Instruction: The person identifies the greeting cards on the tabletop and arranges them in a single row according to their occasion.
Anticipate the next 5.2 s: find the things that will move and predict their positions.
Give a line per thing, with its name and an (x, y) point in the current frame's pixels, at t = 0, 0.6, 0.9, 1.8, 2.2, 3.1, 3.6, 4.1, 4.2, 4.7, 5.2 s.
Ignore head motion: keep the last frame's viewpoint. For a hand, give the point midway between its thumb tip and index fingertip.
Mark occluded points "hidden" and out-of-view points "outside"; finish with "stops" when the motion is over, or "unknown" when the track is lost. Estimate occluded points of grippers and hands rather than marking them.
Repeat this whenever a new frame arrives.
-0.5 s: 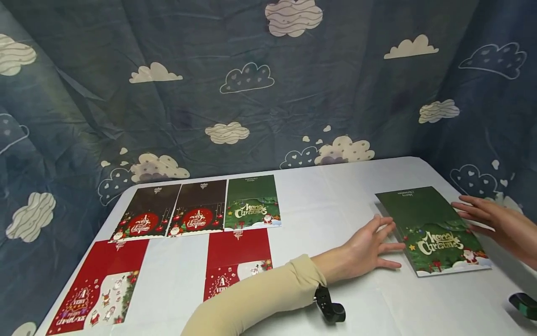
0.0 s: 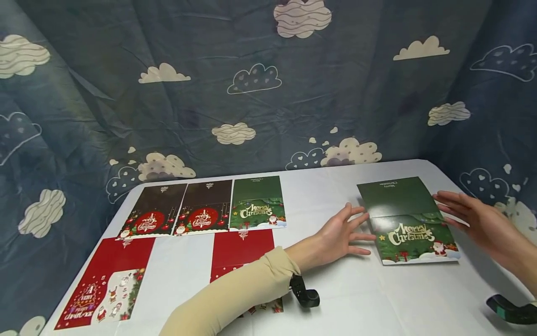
green Christmas card: (406, 218) (374, 211) (354, 205) (310, 194) (307, 191) (310, 196) stops
left hand: (365, 204) (334, 195) (314, 188) (275, 180) (272, 177) (281, 181) (281, 181) (274, 184) (272, 185) (252, 205) (226, 227)
right hand: (449, 194) (417, 190) (395, 183) (348, 170) (341, 166) (341, 175) (341, 175) (341, 170) (336, 170) (314, 186) (292, 207)

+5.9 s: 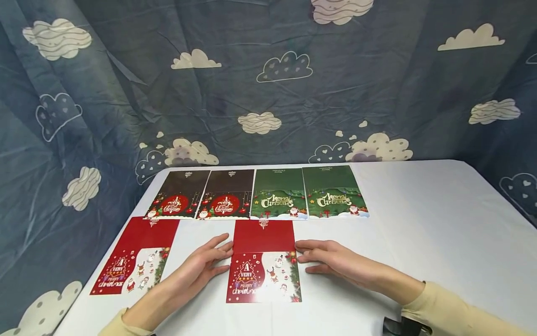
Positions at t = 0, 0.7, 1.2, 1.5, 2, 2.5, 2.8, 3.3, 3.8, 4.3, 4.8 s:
red Christmas card: (264, 258) (262, 268) (264, 270) (269, 265) (288, 250) (309, 232) (317, 227) (337, 214) (361, 202) (379, 193) (387, 185)
left hand: (237, 240) (228, 249) (223, 249) (225, 242) (244, 232) (265, 217) (277, 211) (298, 200) (323, 188) (341, 177) (343, 164)
right hand: (304, 248) (306, 253) (309, 252) (317, 248) (335, 236) (355, 222) (362, 215) (381, 205) (404, 195) (419, 182) (426, 173)

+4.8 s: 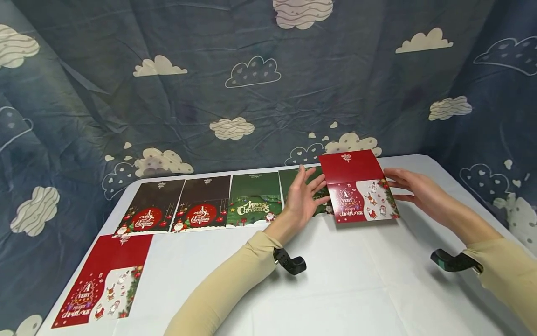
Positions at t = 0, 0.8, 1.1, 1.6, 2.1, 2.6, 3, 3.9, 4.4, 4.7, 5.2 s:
left hand: (316, 166) (324, 165) (325, 166) (329, 167) (320, 169) (302, 175) (286, 181) (221, 216) (160, 227) (129, 237) (87, 250)
right hand: (393, 170) (391, 165) (391, 169) (392, 171) (397, 165) (369, 174) (331, 187) (272, 218) (245, 226) (227, 225) (191, 224)

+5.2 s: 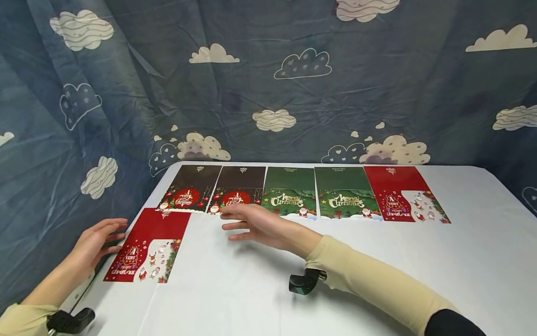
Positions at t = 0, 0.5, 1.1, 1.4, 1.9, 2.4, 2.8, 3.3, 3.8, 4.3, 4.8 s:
red Christmas card: (150, 244) (150, 244) (154, 244) (152, 246) (151, 260) (154, 257) (171, 247) (195, 236) (225, 230) (261, 227) (295, 234)
left hand: (135, 222) (131, 222) (135, 223) (133, 224) (129, 235) (128, 234) (137, 227) (156, 219) (186, 214) (225, 214) (257, 220)
right hand: (231, 210) (208, 218) (195, 236) (192, 238) (192, 249) (197, 243) (215, 235) (234, 226) (265, 219) (298, 220) (332, 227)

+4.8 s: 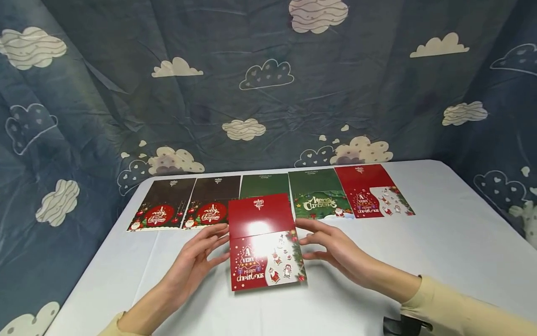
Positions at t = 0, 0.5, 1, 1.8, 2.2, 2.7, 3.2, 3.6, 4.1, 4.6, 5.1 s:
red Christmas card: (265, 239) (297, 228) (324, 218) (374, 200) (398, 195) (418, 190) (423, 186) (427, 189) stops
left hand: (231, 229) (264, 220) (291, 209) (347, 191) (373, 185) (391, 178) (396, 173) (398, 175) (395, 174) stops
right hand: (305, 228) (340, 213) (367, 201) (417, 188) (441, 184) (458, 178) (462, 174) (464, 177) (466, 181) (467, 179) (476, 179)

